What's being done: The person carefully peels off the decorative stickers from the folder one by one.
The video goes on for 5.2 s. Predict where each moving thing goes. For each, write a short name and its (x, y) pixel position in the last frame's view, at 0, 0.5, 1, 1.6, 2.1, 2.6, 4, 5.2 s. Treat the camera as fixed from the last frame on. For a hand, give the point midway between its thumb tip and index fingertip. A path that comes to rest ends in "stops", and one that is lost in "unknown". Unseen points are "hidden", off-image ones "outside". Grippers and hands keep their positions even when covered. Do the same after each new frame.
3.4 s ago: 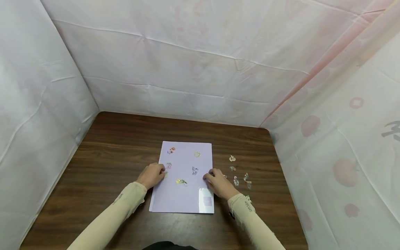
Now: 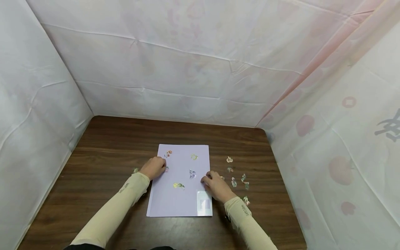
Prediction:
pink and blue sticker: (166, 169) (159, 165) (143, 160) stops
long yellow and green sticker: (178, 185) (178, 185) (178, 185) (178, 185) (178, 185) (178, 185) (179, 185) (143, 184)
left hand: (163, 169) (154, 164) (137, 161) (135, 161) (150, 166) (169, 179) (175, 186) (145, 173)

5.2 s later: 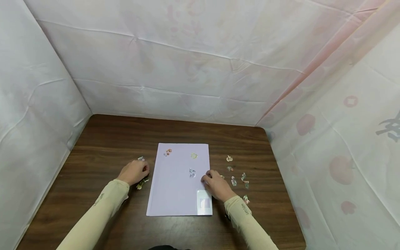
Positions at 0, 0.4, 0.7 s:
left hand: (145, 173) (155, 162) unknown

